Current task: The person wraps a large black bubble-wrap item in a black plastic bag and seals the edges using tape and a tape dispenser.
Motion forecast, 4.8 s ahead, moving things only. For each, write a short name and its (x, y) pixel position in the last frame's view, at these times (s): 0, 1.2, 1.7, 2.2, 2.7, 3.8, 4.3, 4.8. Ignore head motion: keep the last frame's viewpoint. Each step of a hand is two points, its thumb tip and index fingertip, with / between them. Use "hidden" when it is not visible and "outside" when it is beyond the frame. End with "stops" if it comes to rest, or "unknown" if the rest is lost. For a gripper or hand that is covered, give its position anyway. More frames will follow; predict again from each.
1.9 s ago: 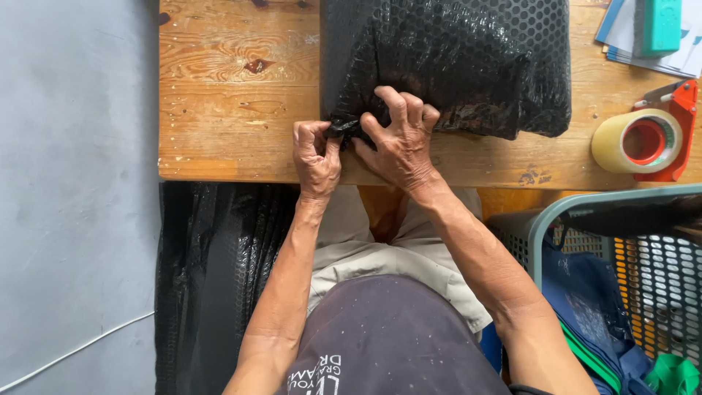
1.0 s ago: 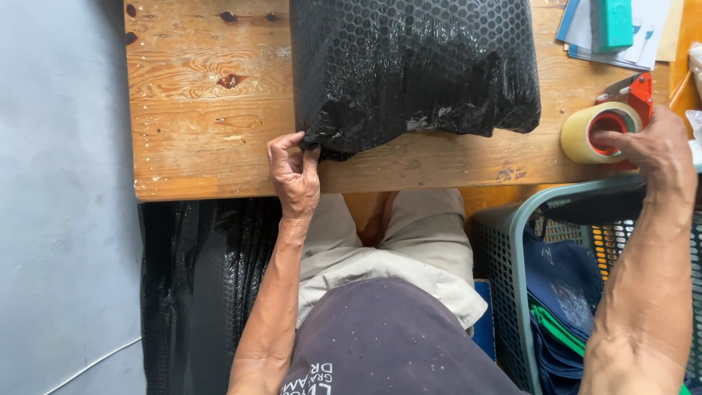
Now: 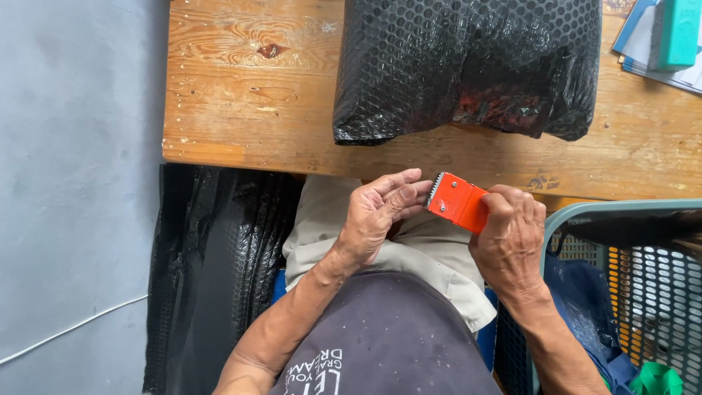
red tape dispenser with tape roll: (463, 205) (445, 228) (443, 228) (424, 227) (414, 217) (650, 159) stops
strip of clear tape: hidden (381, 199) (385, 201) (386, 210) hidden (410, 189) (409, 200) (387, 209)
left hand: (413, 187)/(418, 170) (361, 179)/(342, 161) (362, 183)/(342, 162) (388, 194)/(382, 164) (481, 273)/(474, 269) (384, 181)/(382, 159) (378, 196)/(383, 182) (374, 194)/(359, 162)
right hand: (492, 214)/(487, 199) (486, 240)/(454, 213) (479, 234)/(451, 216) (452, 236)/(427, 215) (435, 236)/(421, 210) (607, 143)/(697, 129) (422, 216)/(415, 212) (414, 211)/(408, 214)

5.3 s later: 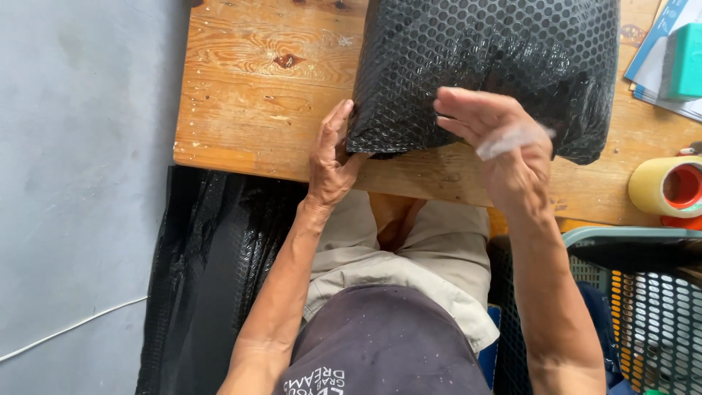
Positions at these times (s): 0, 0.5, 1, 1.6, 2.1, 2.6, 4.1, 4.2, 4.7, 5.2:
black bubble-wrapped package: (486, 68) (479, 68) (479, 68) (482, 70) (483, 74) (482, 76) (480, 76) (485, 75) (490, 94) (490, 94)
strip of clear tape: (509, 140) (401, 104) (461, 170) (376, 235) (380, 220) (415, 188) (387, 212) (388, 213) (403, 207) (409, 210)
left hand: (370, 145)/(348, 105) (363, 130)/(357, 121) (355, 136)/(355, 119) (338, 142)/(344, 135) (341, 140)/(352, 136) (347, 144)/(353, 147) (369, 139)/(373, 136) (378, 143)/(380, 142) (408, 230)/(402, 211) (397, 219)/(399, 214)
right hand: (505, 145)/(483, 162) (410, 89)/(371, 82) (438, 127)/(377, 108) (379, 214)/(356, 165) (385, 204)/(364, 169) (382, 175)/(378, 152) (390, 202)/(388, 191) (388, 202)/(386, 192) (415, 193)/(423, 182) (417, 196)/(423, 186)

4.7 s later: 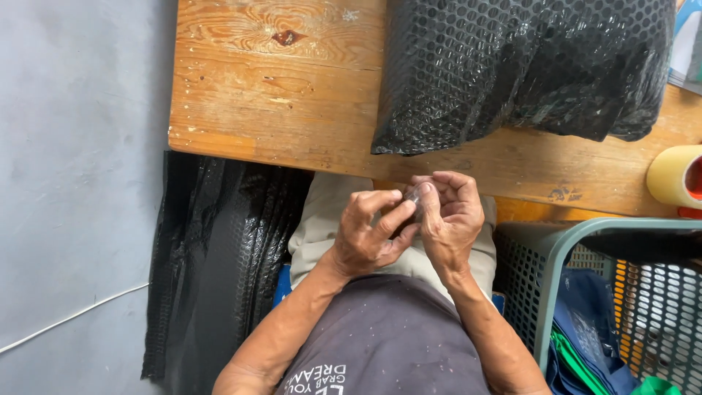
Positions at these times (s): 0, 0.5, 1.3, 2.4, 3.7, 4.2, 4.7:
black bubble-wrapped package: (524, 64) (524, 64) (524, 64) (524, 64) (537, 93) (547, 86) (546, 73)
strip of clear tape: (414, 199) (420, 203) (412, 195) (401, 219) (413, 199) (469, 245) (620, 35)
left hand: (418, 223)/(414, 204) (408, 212)/(411, 207) (399, 156)/(394, 128) (391, 164)/(371, 133) (401, 136)/(401, 121) (403, 126)/(452, 99) (398, 120)/(462, 110)
right hand: (426, 184)/(436, 172) (429, 187)/(435, 176) (430, 196)/(429, 186) (412, 210)/(403, 182) (431, 190)/(418, 194) (478, 229)/(454, 204) (622, 36)/(589, 71)

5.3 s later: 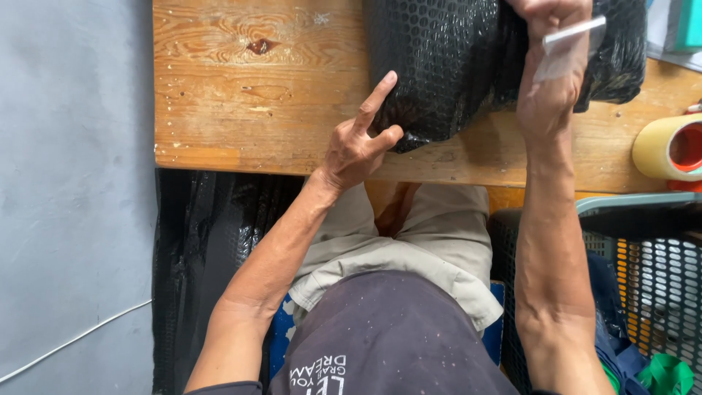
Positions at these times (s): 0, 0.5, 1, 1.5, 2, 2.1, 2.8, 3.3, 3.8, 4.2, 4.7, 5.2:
black bubble-wrapped package: (499, 55) (509, 46) (509, 46) (510, 50) (508, 57) (511, 63) (508, 73) stops
strip of clear tape: (570, 46) (464, 149) (471, 168) (473, 156) (435, 177) (420, 189) (416, 175) (401, 171) (402, 156) (397, 154) stops
left hand: (378, 115)/(393, 133) (383, 123)/(398, 126) (389, 126)/(403, 122) (386, 131)/(404, 120) (401, 131)/(404, 124) (404, 129)/(405, 123) (404, 129)/(406, 123) (405, 125)/(406, 120) (404, 127)/(407, 119) (397, 130)/(406, 121) stops
right hand: (570, 31)/(542, 6) (477, 162)/(434, 131) (480, 192)/(435, 147) (474, 149)/(425, 150) (448, 164)/(442, 155) (426, 172)/(430, 171) (428, 171)/(410, 164) (411, 169)/(399, 158) (405, 154)/(399, 136) (402, 150)/(399, 137) (400, 148)/(398, 137) (404, 154)/(419, 146)

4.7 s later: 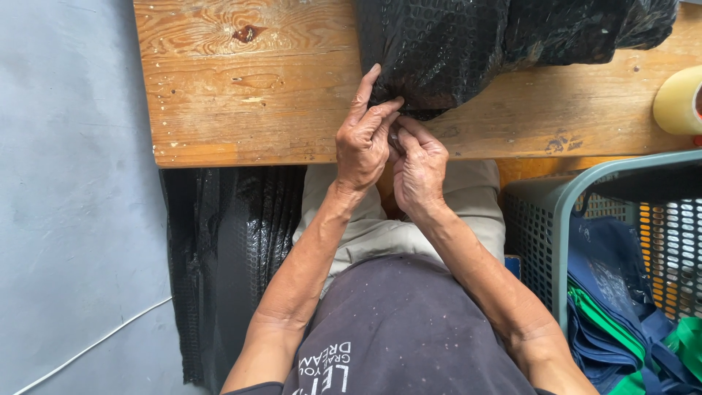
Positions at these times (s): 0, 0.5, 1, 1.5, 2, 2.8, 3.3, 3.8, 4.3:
black bubble-wrapped package: (508, 35) (507, 36) (502, 32) (499, 31) (492, 23) (499, 21) (506, 22) (499, 22) (490, 24)
strip of clear tape: (395, 139) (392, 137) (395, 141) (391, 129) (391, 106) hidden hidden hidden hidden
left hand: (394, 111)/(401, 101) (390, 109)/(397, 101) (393, 112)/(398, 103) (387, 114)/(396, 103) (393, 109)/(380, 102) (399, 104)/(373, 88) (380, 92)/(371, 86) (389, 103)/(368, 84) (373, 99)/(357, 89)
right hand: (398, 129)/(396, 118) (402, 135)/(418, 125) (394, 160)/(407, 125) (410, 125)/(396, 125) (396, 85)/(417, 78) (397, 86)/(418, 31) (406, 84)/(414, 35) (390, 88)/(411, 32) (384, 101)/outside

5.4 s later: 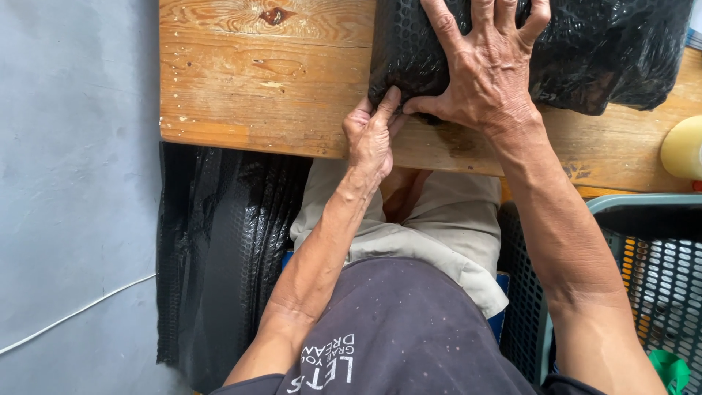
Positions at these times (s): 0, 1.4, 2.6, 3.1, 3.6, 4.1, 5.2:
black bubble-wrapped package: (529, 53) (529, 49) (486, 34) (521, 6) outside (484, 52) (522, 21)
left hand: (396, 92)/(393, 81) (398, 98)/(365, 76) outside outside outside outside outside
right hand: (414, 109)/outside (409, 111)/outside (427, 162)/(494, 105) unknown

